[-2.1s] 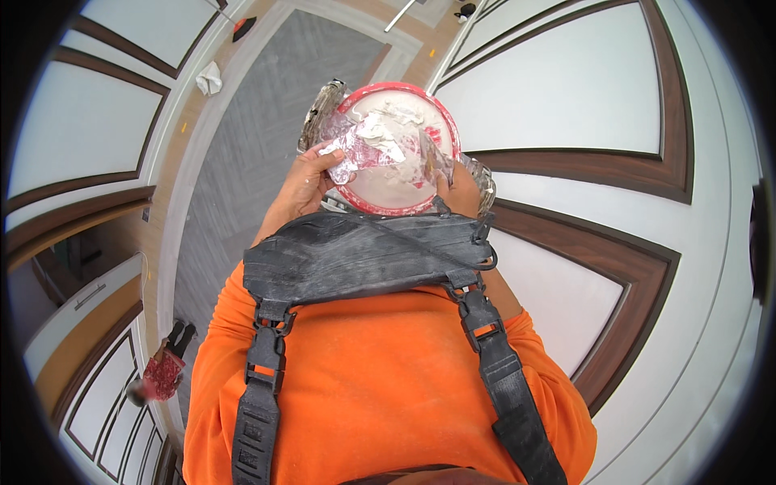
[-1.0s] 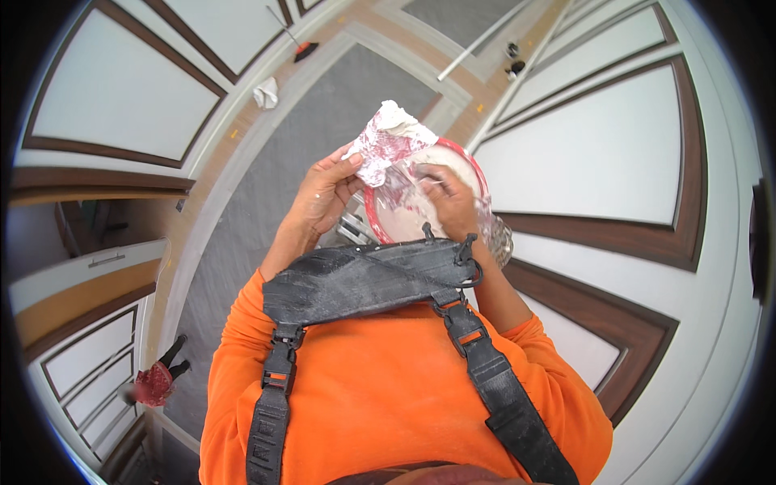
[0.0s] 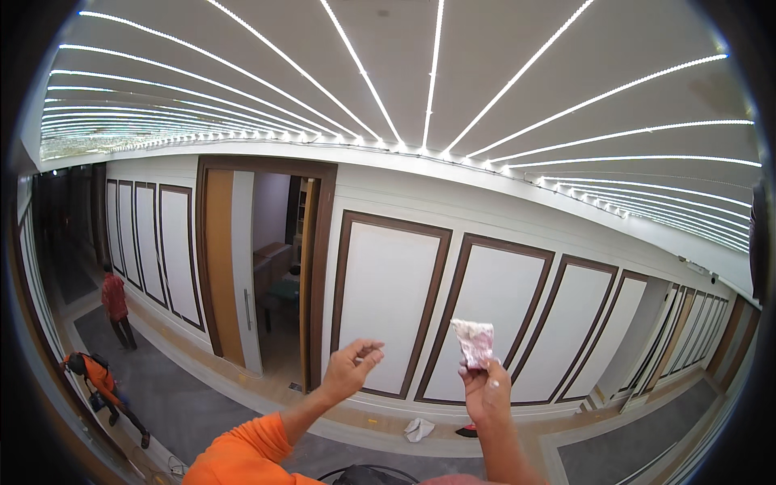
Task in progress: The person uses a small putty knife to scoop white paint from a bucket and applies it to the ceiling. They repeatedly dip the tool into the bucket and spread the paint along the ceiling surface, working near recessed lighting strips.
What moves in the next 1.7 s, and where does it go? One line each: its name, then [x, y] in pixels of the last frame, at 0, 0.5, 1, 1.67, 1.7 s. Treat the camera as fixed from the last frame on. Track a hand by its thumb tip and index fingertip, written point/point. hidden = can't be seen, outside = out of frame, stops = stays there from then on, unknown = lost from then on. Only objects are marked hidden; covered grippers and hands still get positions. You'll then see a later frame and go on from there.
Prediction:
small pink putty knife: [474, 343] [370, 61] [379, 32] [408, 180] [409, 179]
left hand: [380, 357]/[382, 348] [372, 369]/[378, 359] [366, 385]/[373, 381] [411, 213]/[421, 200] [410, 209]/[421, 199]
right hand: [486, 357]/[478, 351] [394, 57]/[385, 58] [389, 40]/[378, 36] [433, 201]/[422, 199] [434, 201]/[423, 198]

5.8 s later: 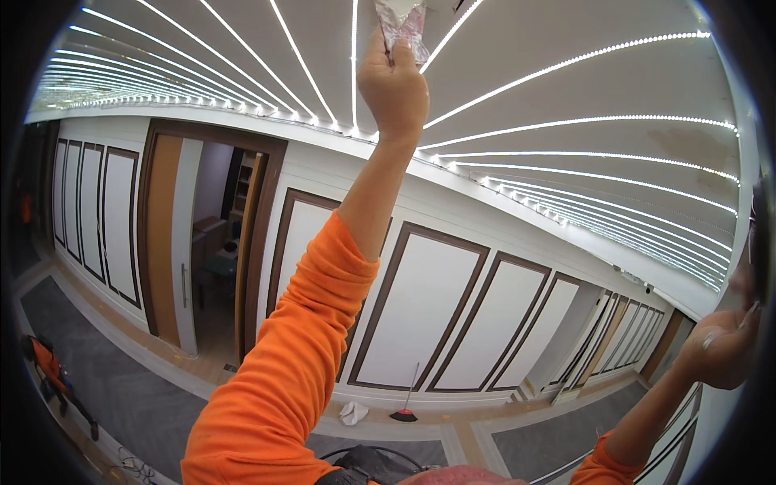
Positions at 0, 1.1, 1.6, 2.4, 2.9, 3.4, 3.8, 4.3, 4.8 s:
small pink putty knife: [401, 24] [394, 424] [439, 448] [494, 484] [483, 467] [475, 457] [479, 451] [444, 420] [446, 432]
wide putty knife with yellow patch: hidden outside outside outside outside [531, 478] [498, 472] [478, 463] [450, 453]
left hand: [403, 46]/[407, 38] [383, 425]/[384, 422] [425, 450]/[429, 447] [468, 472]/[486, 476] [458, 458]/[474, 459] [463, 450]/[464, 451] [471, 445]/[473, 446] [432, 421]/[434, 416] [418, 436]/[434, 433]

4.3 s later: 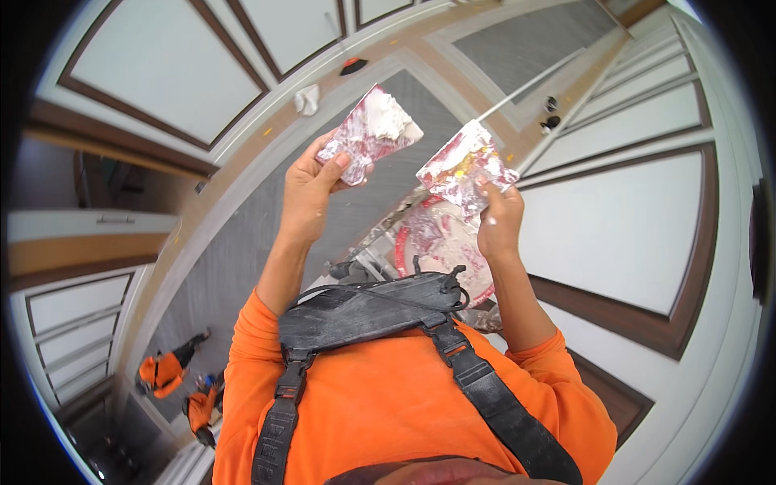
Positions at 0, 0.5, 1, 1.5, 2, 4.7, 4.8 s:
small pink putty knife: [370, 132] [387, 150] [446, 242] [406, 238] hidden hidden hidden
wide putty knife with yellow patch: [467, 169] [417, 177] [517, 199] [513, 212] [507, 190] hidden [163, 108]
left hand: [350, 154]/[351, 132] [351, 181]/[369, 165] [433, 241]/[439, 224] [390, 243]/[386, 232] [305, 228]/[297, 235] unknown
right hand: [477, 183]/[474, 166] [445, 183]/[426, 166] [533, 210]/[525, 193] [527, 222]/[520, 205] [520, 197]/[510, 179] [29, 172]/[29, 172] [199, 74]/[183, 78]

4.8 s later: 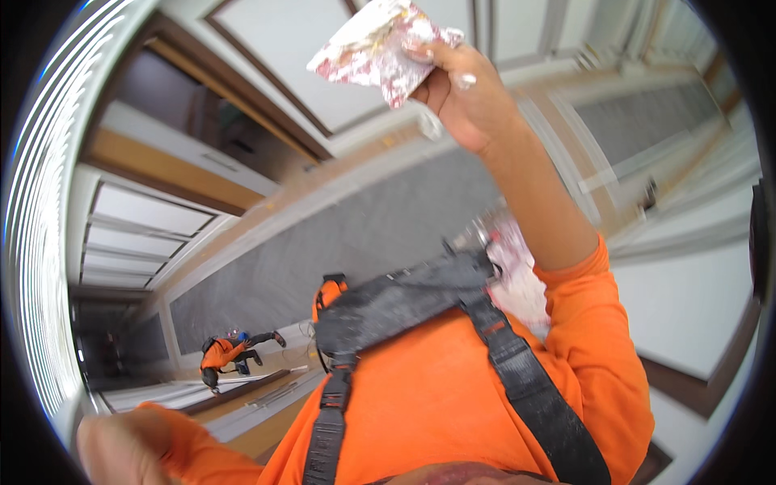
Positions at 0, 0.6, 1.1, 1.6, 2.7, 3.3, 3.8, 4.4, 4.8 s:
small pink putty knife: hidden [508, 247] [503, 250] [539, 225] [535, 214] [498, 171] [317, 145] [310, 154] [297, 158]
wide putty knife with yellow patch: [381, 51] [612, 229] [594, 254] [600, 240] [556, 275] hidden hidden hidden hidden
left hand: [92, 446]/[66, 418] [493, 250]/[491, 239] [483, 264]/[487, 244] [522, 215]/[524, 218] [516, 212]/[523, 211] [489, 192]/[490, 185] [325, 162]/[332, 167] [161, 377]/[165, 376] unknown
right hand: [415, 42]/[397, 40] [623, 243]/[621, 229] [604, 265]/[600, 254] [595, 264]/[600, 255] [565, 288]/[572, 273] [521, 216]/[524, 198] [349, 163]/[344, 163] [338, 153]/[336, 158] [328, 156]/[325, 161]

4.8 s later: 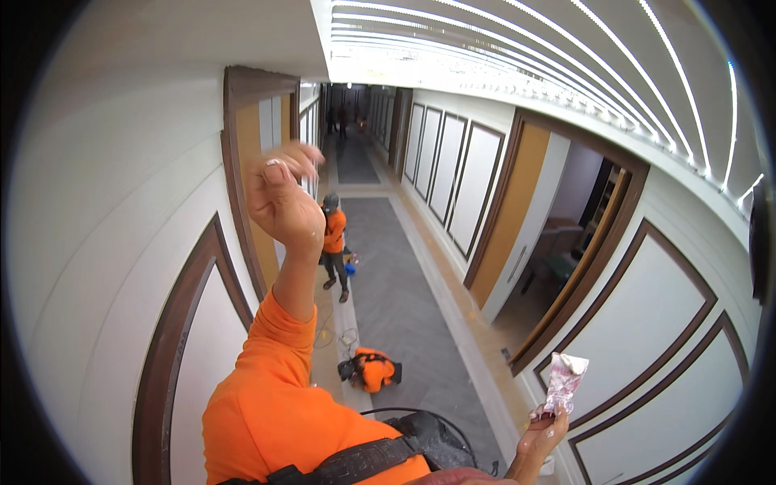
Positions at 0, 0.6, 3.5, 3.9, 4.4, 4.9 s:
small pink putty knife: [564, 383] [561, 383] [694, 71] hidden [677, 24] hidden
left hand: [256, 163]/[284, 168] [206, 47]/[188, 39] [279, 9]/[240, 23] [264, 15]/[227, 35] [258, 12]/[223, 34] [263, 5]/[230, 27]
right hand: [563, 406]/[558, 403] [562, 404]/[557, 400] [692, 82]/[688, 80] unknown

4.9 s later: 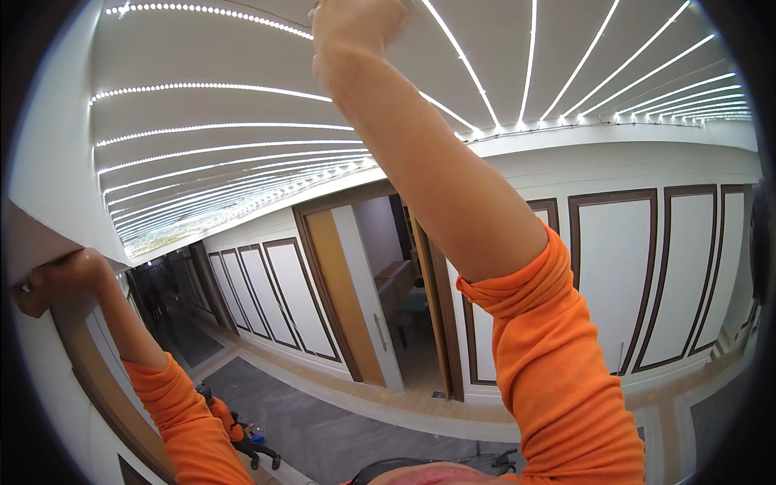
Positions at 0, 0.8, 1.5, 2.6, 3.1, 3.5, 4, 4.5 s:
small pink putty knife: hidden hidden [383, 16] [358, 10] [367, 37] [401, 56] [339, 54] [298, 42]
right hand: outside outside/[321, 5] [359, 31]/[357, 33] [321, 23]/[332, 19] [364, 54]/[368, 59] [404, 67]/[395, 76] [329, 68]/[329, 70] [289, 62]/[291, 61]

